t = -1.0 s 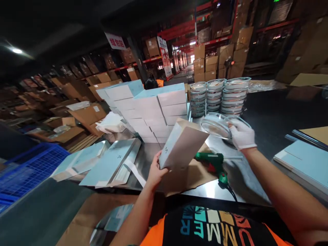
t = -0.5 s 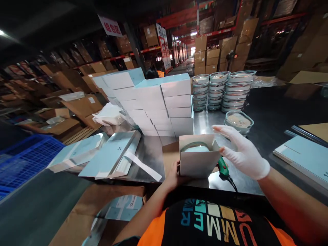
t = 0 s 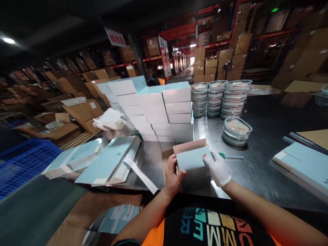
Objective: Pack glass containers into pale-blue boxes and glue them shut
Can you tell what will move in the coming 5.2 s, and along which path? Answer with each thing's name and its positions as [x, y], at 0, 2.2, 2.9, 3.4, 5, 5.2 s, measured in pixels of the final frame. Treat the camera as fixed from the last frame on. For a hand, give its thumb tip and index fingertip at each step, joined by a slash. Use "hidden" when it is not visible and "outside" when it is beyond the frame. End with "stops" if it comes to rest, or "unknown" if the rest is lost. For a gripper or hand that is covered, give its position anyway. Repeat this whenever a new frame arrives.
pale-blue box: [193, 164] [194, 165] [185, 169] [207, 150] [149, 83] [149, 83]
pale-blue box: [108, 159] [108, 159] [108, 159] [108, 159] hidden [100, 157]
left hand: [184, 171]/[181, 157] [184, 165]/[181, 155] [182, 170]/[186, 167] [187, 173]/[188, 157] unknown
right hand: [202, 153]/[199, 149] [203, 151]/[198, 146] [200, 167]/[195, 165] [212, 146]/[216, 141] [201, 183]/[197, 181] [201, 184]/[197, 181]

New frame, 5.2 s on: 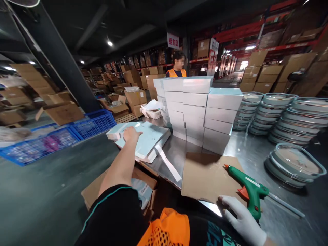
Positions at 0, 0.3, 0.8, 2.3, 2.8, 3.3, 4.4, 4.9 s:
pale-blue box: [143, 139] [179, 140] [236, 178] [233, 184] [241, 190] [242, 192] [245, 193] [245, 145]
lidded glass container: [299, 161] [299, 161] [299, 161] [299, 161] [299, 161] [299, 161] [299, 161] [297, 172]
green hot glue gun: [250, 187] [250, 187] [250, 187] hidden hidden [304, 216] stops
left hand: [149, 131]/[137, 129] [169, 131]/[165, 136] [221, 175]/[201, 144] [224, 171]/[216, 157] [229, 178]/[221, 161] [218, 168]/[214, 156] [224, 194]/[243, 179] [222, 162]/[223, 157]
right hand: [223, 208]/[218, 201] [221, 193]/[217, 173] [256, 194]/[234, 162] unknown

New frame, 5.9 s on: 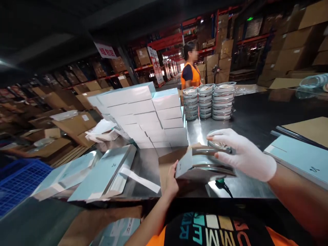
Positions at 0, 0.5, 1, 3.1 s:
pale-blue box: [197, 166] [188, 161] [186, 166] [185, 167]
left hand: [189, 180]/[177, 161] [187, 179]/[172, 159] [185, 180]/[176, 162] [178, 166]/[174, 158]
right hand: [219, 152]/[212, 141] [201, 165]/[204, 146] [197, 152]/[200, 141] unknown

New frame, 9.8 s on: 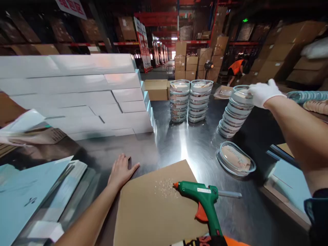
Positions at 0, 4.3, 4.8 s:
pale-blue box: [23, 205] [64, 159] [155, 173]
stack of glass containers: [236, 113] [252, 118] [252, 118]
left hand: [136, 163]/[129, 157] outside/[4, 187] [130, 216]/[139, 179]
right hand: [246, 95]/[243, 93] [212, 179]/[216, 155] [168, 214]/[165, 166]

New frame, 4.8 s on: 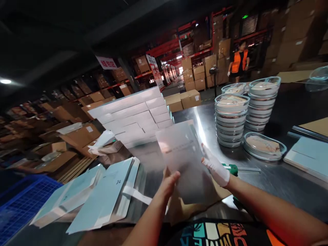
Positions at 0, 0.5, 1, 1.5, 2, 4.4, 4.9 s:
pale-blue box: [184, 163] [185, 174] [182, 179] [180, 194] [171, 224] [186, 180] [194, 188]
green hot glue gun: [231, 169] [231, 169] [231, 169] [231, 169] [231, 169] hidden [211, 191]
left hand: [177, 170]/[176, 160] [182, 180]/[169, 167] [178, 187]/[163, 172] [169, 225]/[153, 189] outside/[138, 220] [181, 177]/[173, 165] [179, 175]/[176, 164]
right hand: [197, 161]/[191, 146] [195, 174]/[189, 158] [216, 152]/[211, 141] [298, 200]/[295, 197] [296, 200]/[294, 196] unknown

